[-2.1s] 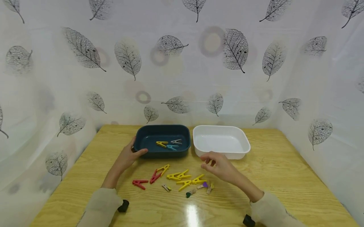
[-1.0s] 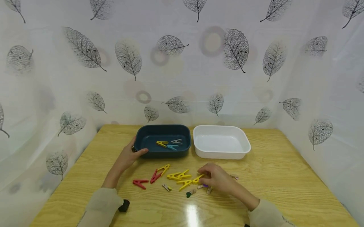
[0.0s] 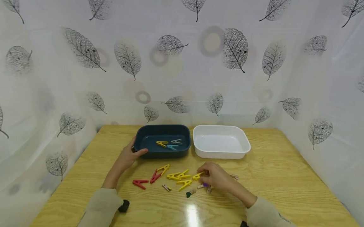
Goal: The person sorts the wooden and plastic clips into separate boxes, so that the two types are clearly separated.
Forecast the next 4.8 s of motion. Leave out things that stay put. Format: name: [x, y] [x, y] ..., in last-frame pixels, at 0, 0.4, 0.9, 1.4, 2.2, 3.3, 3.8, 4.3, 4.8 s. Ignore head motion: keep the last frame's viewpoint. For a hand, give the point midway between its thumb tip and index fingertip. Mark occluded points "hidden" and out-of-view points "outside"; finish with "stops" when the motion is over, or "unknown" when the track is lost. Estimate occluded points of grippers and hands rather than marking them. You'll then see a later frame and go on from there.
yellow plastic clothespin: [198, 177] [197, 175] [197, 173] [198, 170] [193, 156] [183, 140] [179, 135] [174, 131] [170, 129]
right hand: [198, 177] [198, 177] [198, 175] [198, 172] [194, 160] [184, 143] [180, 136] [175, 132] [171, 129]

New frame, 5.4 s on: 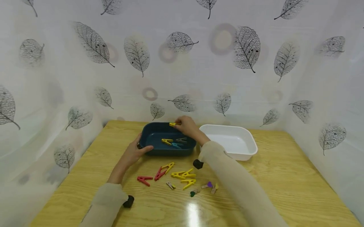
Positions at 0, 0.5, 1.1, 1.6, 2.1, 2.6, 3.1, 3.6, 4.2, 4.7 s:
yellow plastic clothespin: [173, 124] [175, 134] stops
right hand: [173, 125] [173, 125] [176, 127] [182, 133] [188, 140] [192, 148] [194, 156] [194, 163] [193, 170] [192, 172]

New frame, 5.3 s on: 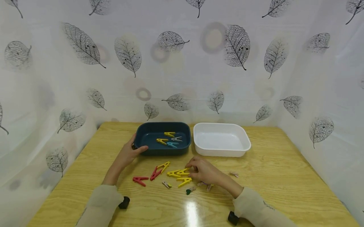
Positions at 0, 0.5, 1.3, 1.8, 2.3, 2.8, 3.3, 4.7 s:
yellow plastic clothespin: [183, 172] [187, 169] [196, 166] [197, 162] [194, 159] [187, 150] [178, 142] [159, 134]
right hand: [186, 173] [191, 169] [201, 167] [201, 164] [198, 160] [189, 151] [180, 144] [161, 135]

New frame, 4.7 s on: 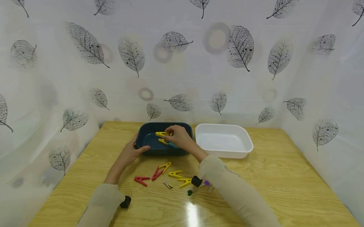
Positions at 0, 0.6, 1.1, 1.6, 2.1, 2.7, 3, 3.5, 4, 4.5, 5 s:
yellow plastic clothespin: [162, 134] [158, 134] [159, 145] stops
right hand: [163, 135] [158, 135] [159, 136] [160, 138] [164, 143] [176, 158] [183, 164] [188, 170] [187, 180] [186, 183] [185, 184]

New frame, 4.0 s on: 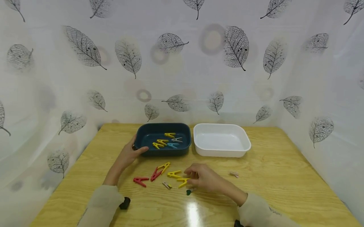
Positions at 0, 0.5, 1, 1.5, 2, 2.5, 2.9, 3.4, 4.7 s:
yellow plastic clothespin: [184, 181] [184, 181] [185, 182] [185, 181] [185, 181] [185, 179] [186, 173] [185, 160] [169, 133]
right hand: [186, 179] [184, 182] [184, 184] [184, 183] [184, 183] [185, 180] [187, 174] [185, 162] [170, 136]

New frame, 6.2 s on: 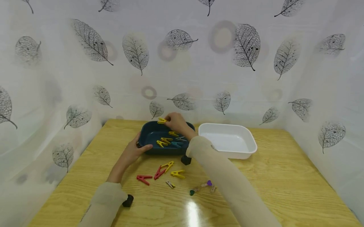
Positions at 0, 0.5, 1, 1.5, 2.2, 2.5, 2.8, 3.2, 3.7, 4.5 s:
yellow plastic clothespin: [163, 120] [161, 135] stops
right hand: [163, 121] [162, 123] [162, 124] [168, 129] [175, 142] [177, 147] [180, 155] [182, 161] [185, 168] [183, 174]

